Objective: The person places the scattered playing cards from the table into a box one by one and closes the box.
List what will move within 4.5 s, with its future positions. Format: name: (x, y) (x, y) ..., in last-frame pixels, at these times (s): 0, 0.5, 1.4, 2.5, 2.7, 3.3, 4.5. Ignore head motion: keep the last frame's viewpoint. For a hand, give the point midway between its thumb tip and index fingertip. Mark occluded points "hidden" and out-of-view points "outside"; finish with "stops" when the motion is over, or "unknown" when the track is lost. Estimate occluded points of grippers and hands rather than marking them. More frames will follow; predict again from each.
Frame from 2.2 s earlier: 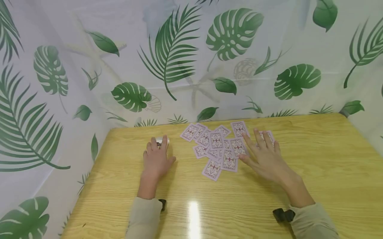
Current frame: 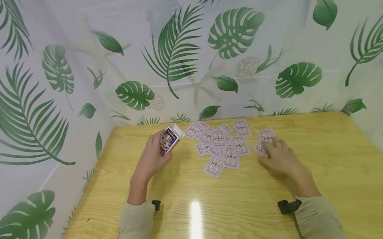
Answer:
purple playing card box: (169, 140) (169, 139) (171, 143) (175, 143) (177, 143) (192, 145) (199, 156)
pink-backed playing card: (267, 138) (268, 138) (273, 147) (272, 148) (271, 143) (241, 131) (225, 148)
left hand: (175, 140) (177, 139) (178, 141) (182, 142) (184, 142) (196, 145) (203, 152)
right hand: (260, 146) (262, 146) (276, 151) (277, 146) (275, 136) (254, 130) (237, 144)

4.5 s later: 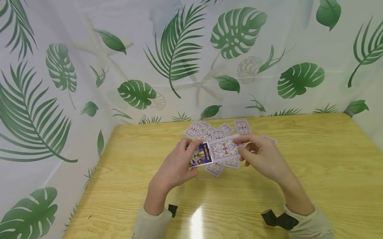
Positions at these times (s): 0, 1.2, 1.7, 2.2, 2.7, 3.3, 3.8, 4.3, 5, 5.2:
purple playing card box: (200, 155) (202, 156) (204, 157) (206, 158) (209, 157) (212, 158) (211, 157) (198, 150) (191, 148) (190, 148)
pink-backed playing card: (226, 148) (222, 151) (218, 154) (218, 155) hidden hidden hidden hidden hidden hidden
left hand: (204, 152) (206, 152) (208, 154) (210, 153) (211, 153) (214, 154) (214, 153) (202, 147) (195, 145) (194, 144)
right hand: (238, 144) (236, 145) (232, 149) (226, 149) (226, 145) (227, 146) (226, 145) (241, 140) (263, 154) (263, 152)

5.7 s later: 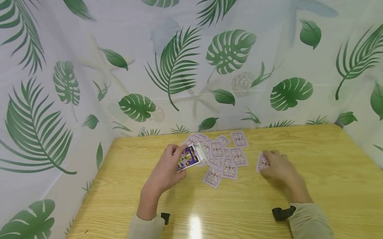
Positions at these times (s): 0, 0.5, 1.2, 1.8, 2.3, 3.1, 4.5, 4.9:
purple playing card box: (187, 158) (186, 159) (188, 159) (193, 161) (199, 163) (200, 163) (202, 164) (204, 166)
pink-backed playing card: (264, 163) (265, 166) (269, 171) (265, 157) (248, 153) (227, 154) (225, 158) (221, 162)
left hand: (191, 154) (191, 154) (193, 155) (197, 157) (202, 159) (203, 160) (206, 161) (209, 162)
right hand: (262, 158) (264, 161) (270, 162) (268, 145) (256, 142) (238, 151) (238, 152) (236, 159)

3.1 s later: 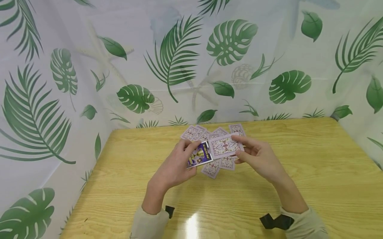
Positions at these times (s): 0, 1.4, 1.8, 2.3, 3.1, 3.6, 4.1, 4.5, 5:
purple playing card box: (199, 155) (201, 156) (204, 157) (206, 159) (207, 160) (209, 160) (208, 159) (203, 155) (201, 154)
pink-backed playing card: (226, 145) (224, 149) (220, 153) (219, 155) hidden hidden hidden hidden hidden
left hand: (202, 152) (205, 153) (208, 154) (209, 155) (211, 156) (212, 156) (212, 156) (207, 153) (205, 153)
right hand: (236, 143) (236, 144) (235, 151) (229, 151) (227, 151) (225, 151) (225, 152) (233, 142) (243, 149)

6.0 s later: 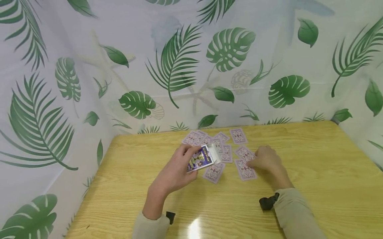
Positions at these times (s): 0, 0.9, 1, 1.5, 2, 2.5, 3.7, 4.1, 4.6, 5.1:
purple playing card box: (199, 159) (199, 159) (200, 159) (201, 160) (202, 159) (202, 159) (201, 161) (202, 162) (205, 162) (208, 164)
pink-backed playing card: (245, 155) (246, 151) (245, 150) (243, 143) (242, 143) (237, 146) (224, 152) (222, 155) (219, 158) hidden
left hand: (203, 156) (203, 156) (203, 156) (204, 157) (206, 157) (206, 157) (205, 157) (206, 157) (209, 158) (211, 160)
right hand: (252, 159) (255, 148) (255, 146) (257, 140) (256, 138) (251, 140) (239, 147) (235, 149) (230, 150) (226, 151)

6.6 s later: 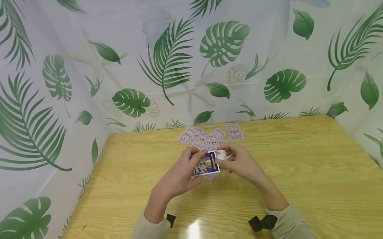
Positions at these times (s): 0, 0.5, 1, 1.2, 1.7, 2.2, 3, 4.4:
purple playing card box: (206, 163) (204, 161) (190, 154) (188, 152) (188, 152) (189, 153) (192, 154) (200, 158)
pink-backed playing card: (248, 168) (248, 168) (248, 168) (247, 167) (248, 166) (248, 166) (247, 162) (227, 151)
left hand: (208, 160) (207, 157) (193, 151) (191, 150) (191, 150) (193, 151) (195, 152) (203, 155)
right hand: (220, 153) (224, 148) (249, 154) (249, 161) (253, 165) (254, 166) (250, 154) (236, 146)

